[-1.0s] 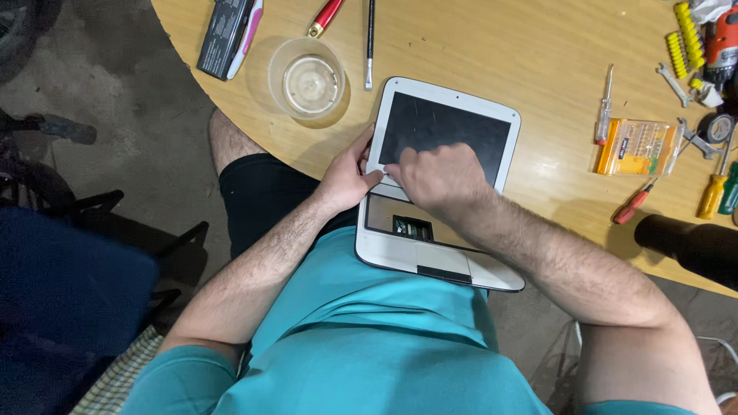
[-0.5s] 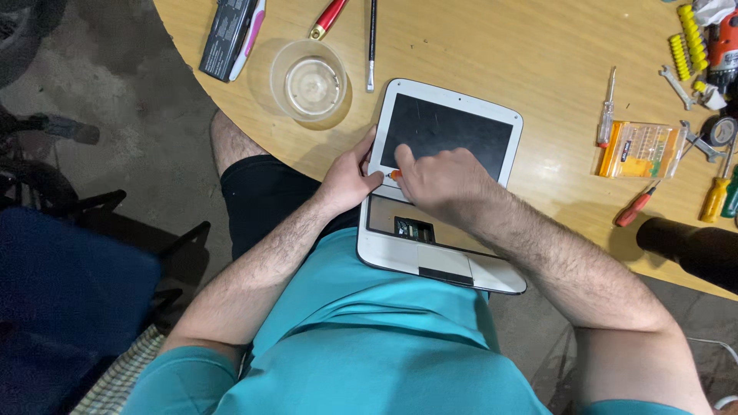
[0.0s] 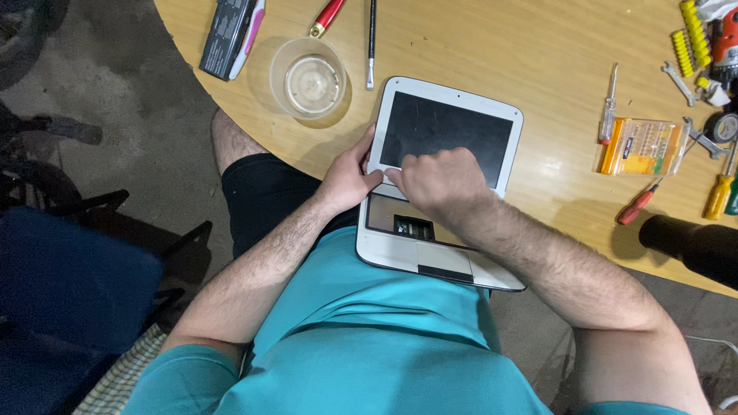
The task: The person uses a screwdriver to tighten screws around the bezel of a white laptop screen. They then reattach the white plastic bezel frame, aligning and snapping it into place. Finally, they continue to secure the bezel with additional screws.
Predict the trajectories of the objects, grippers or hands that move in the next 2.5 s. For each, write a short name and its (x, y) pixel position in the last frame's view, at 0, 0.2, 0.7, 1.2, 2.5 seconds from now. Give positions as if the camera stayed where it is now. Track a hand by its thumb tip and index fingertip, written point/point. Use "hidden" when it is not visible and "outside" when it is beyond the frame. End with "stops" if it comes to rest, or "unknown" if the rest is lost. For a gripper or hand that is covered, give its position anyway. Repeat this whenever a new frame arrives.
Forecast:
right hand: (395, 169)/(416, 172) (403, 173)/(405, 164) (399, 160)/(413, 169) (400, 158)/(408, 163) (388, 169)/(396, 170)

